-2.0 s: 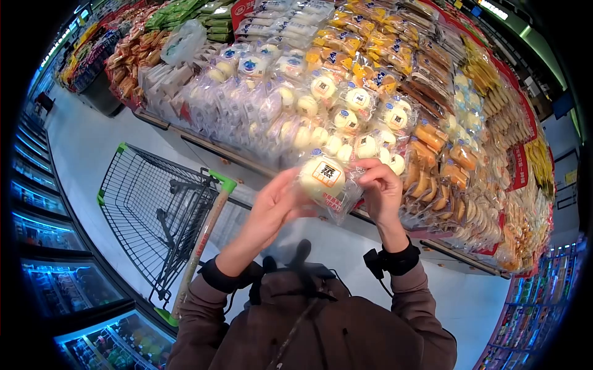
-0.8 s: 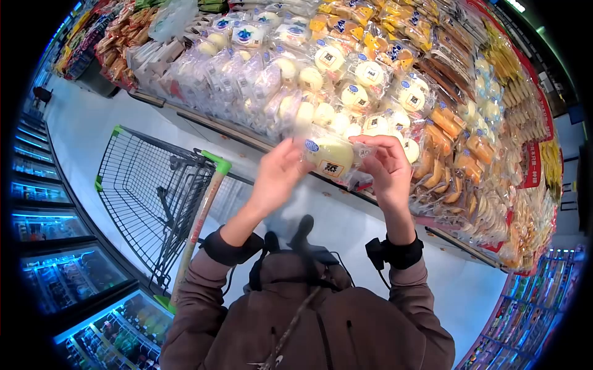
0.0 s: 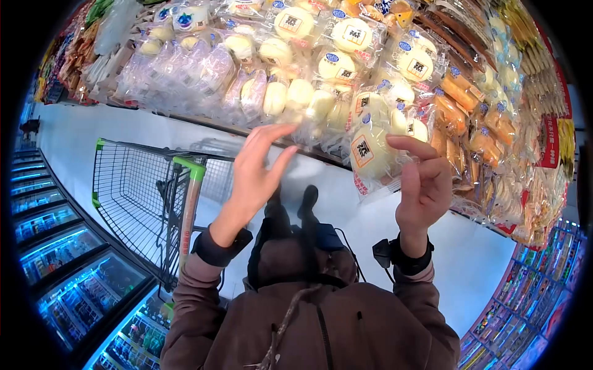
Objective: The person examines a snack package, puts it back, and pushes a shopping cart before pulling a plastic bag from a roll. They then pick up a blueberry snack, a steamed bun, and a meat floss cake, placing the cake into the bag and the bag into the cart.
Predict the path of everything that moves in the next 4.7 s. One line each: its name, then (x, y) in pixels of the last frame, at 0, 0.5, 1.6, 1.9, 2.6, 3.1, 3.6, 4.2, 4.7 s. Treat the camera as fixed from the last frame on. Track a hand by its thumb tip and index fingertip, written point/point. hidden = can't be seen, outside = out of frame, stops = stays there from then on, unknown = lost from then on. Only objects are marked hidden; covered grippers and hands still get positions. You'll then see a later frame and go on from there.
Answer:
wrapped round steamed cake: (372, 153) (391, 109) (346, 87) (350, 88) (392, 120) stops
left hand: (293, 149)/(292, 128) (293, 129)/(299, 113) (321, 124)/(334, 89) (327, 126)/(344, 94) (328, 133)/(343, 89) (320, 124)/(350, 98) (288, 157)/(302, 125) (182, 265)/(162, 261) (188, 297)/(179, 294)
right hand: (407, 165)/(413, 176) (437, 144)/(436, 151) (348, 112)/(354, 105) (354, 116)/(366, 93) (378, 149)/(405, 114) (397, 173)/(419, 145) (409, 191)/(433, 164) (273, 225)/(247, 211) (197, 206)/(188, 200)

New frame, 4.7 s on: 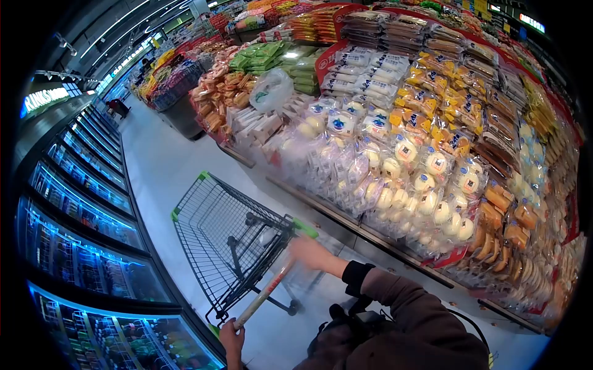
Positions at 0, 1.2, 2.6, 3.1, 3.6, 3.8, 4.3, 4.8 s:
wire shopping cart with green corners: (233, 240) (238, 247) (300, 284) (317, 305) (331, 321) (334, 326) (353, 337) (369, 346)
left hand: (242, 327)/(235, 321) (251, 334)/(248, 336) outside outside outside outside outside outside
right hand: (300, 257)/(294, 251) (313, 275)/(311, 270) (402, 324)/(401, 318) (419, 344)/(419, 338) (431, 358)/(432, 353) (435, 360)/(435, 355) (452, 360)/(451, 356) (466, 358)/(466, 355)

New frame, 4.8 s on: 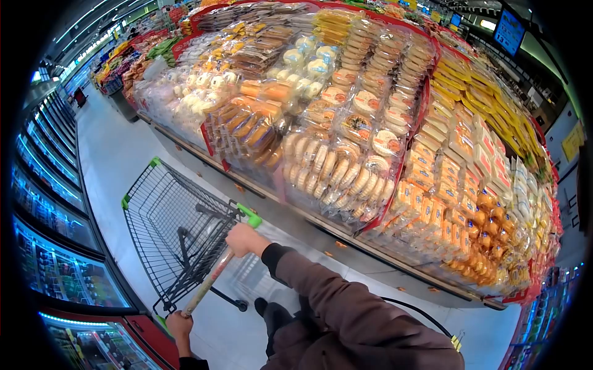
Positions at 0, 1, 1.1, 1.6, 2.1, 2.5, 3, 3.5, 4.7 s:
wire shopping cart with green corners: (176, 229) (187, 236) (187, 236) (188, 235) (181, 236) (176, 230) (162, 219) (158, 199) (177, 199)
left hand: (186, 314)/(183, 316) (201, 324)/(197, 325) (201, 323)/(198, 324) (202, 321)/(199, 324) (199, 321)/(197, 323) (192, 317)/(190, 319) (178, 304)/(171, 303) (167, 210)/(164, 208) (212, 223)/(212, 222)
right hand: (240, 250)/(240, 246) (256, 256)/(255, 251) (256, 255)/(255, 251) (256, 253)/(255, 249) (253, 253)/(254, 249) (246, 250)/(247, 246) (233, 248)/(235, 243) (231, 246)/(232, 240) (230, 239)/(230, 237)

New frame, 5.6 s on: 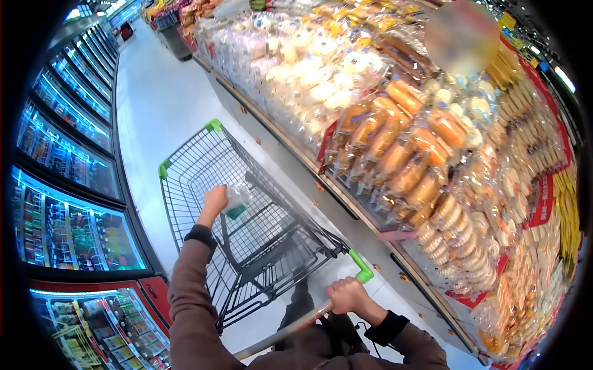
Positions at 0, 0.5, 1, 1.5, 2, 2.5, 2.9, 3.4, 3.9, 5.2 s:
wire shopping cart with green corners: (243, 222) (256, 232) (272, 240) (276, 247) stops
clear plastic bag with green logo: (237, 200) (286, 260) (374, 287) (427, 286) (476, 309) (464, 329) (457, 337) (469, 327) (466, 313) (480, 330)
left hand: (224, 195)/(224, 192) (287, 301)/(285, 289) (389, 328)/(387, 319) (438, 338)/(444, 324) (477, 354)/(488, 337) (476, 355)/(471, 353) (480, 361)/(470, 354) (484, 346)/(483, 333) (476, 344)/(482, 328) (481, 359)/(474, 361)
right hand: (332, 302)/(336, 294) (367, 303)/(368, 295) (388, 302)/(389, 298) (466, 332)/(477, 322) (492, 337)/(498, 325) (510, 337)/(514, 329) (512, 342)/(503, 345) (520, 339)/(518, 335) (501, 354)/(503, 326) (511, 351)/(516, 346)

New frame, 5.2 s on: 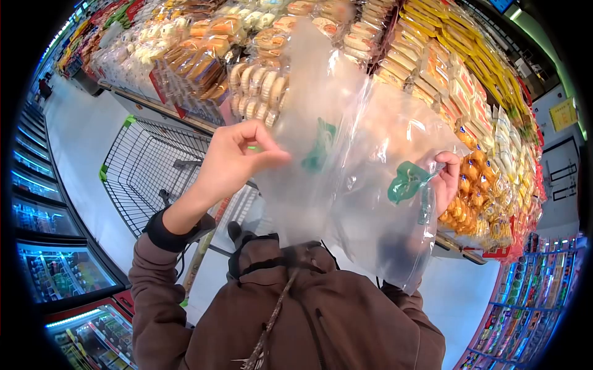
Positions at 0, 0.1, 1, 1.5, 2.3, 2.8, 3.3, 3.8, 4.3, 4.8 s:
clear plastic bag with green logo: (347, 162) (344, 172) (315, 173) (311, 182) (287, 182) (277, 242) (264, 297) (328, 288) (376, 286) (371, 286)
left hand: (286, 150)/(269, 156) (282, 149)/(265, 162) (280, 177)/(284, 172) (255, 201)/(265, 191) (227, 194)/(237, 187) (223, 292)/(226, 277) (200, 280)/(214, 286) (302, 316)/(298, 322) (353, 295)/(353, 290) (348, 299)/(347, 292)
right hand: (432, 171)/(436, 159) (420, 175)/(420, 161) (299, 179)/(293, 172) (352, 170)/(345, 151) (325, 198)/(328, 184) (339, 218)/(340, 227) (328, 288)/(319, 294) (358, 283)/(355, 290) (398, 293)/(398, 291) (390, 299)/(396, 298)

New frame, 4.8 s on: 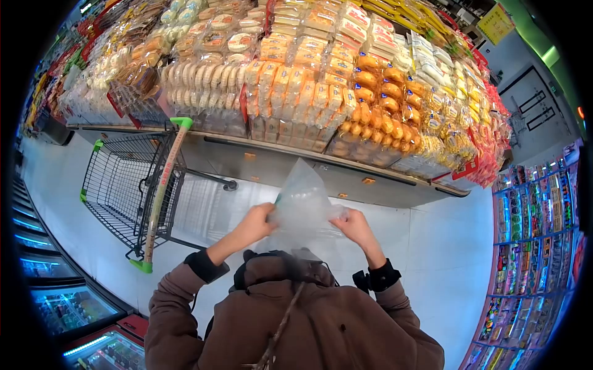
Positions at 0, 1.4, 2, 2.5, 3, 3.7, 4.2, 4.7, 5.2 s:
wire shopping cart with green corners: (134, 187) (134, 187) (139, 186) (155, 195) (172, 202) (185, 209) (192, 216) stops
clear plastic bag with green logo: (302, 205) (258, 198) (280, 192) (303, 199) (314, 158) (202, 167) (166, 205) stops
left hand: (278, 221)/(275, 213) (187, 202)/(177, 194) (164, 200)/(157, 204) (187, 223)/(178, 224) (225, 247)/(214, 243) (248, 260)/(238, 250) (154, 221)/(144, 209) (135, 215)/(135, 212) (185, 220)/(182, 212)
right hand: (333, 220)/(342, 219) (307, 191)/(301, 190) (328, 185)/(320, 187) (349, 188)/(340, 189) (373, 159)/(363, 154) (261, 144)/(256, 149) (190, 176)/(184, 181) (191, 182)/(192, 176) (185, 185)/(188, 187)

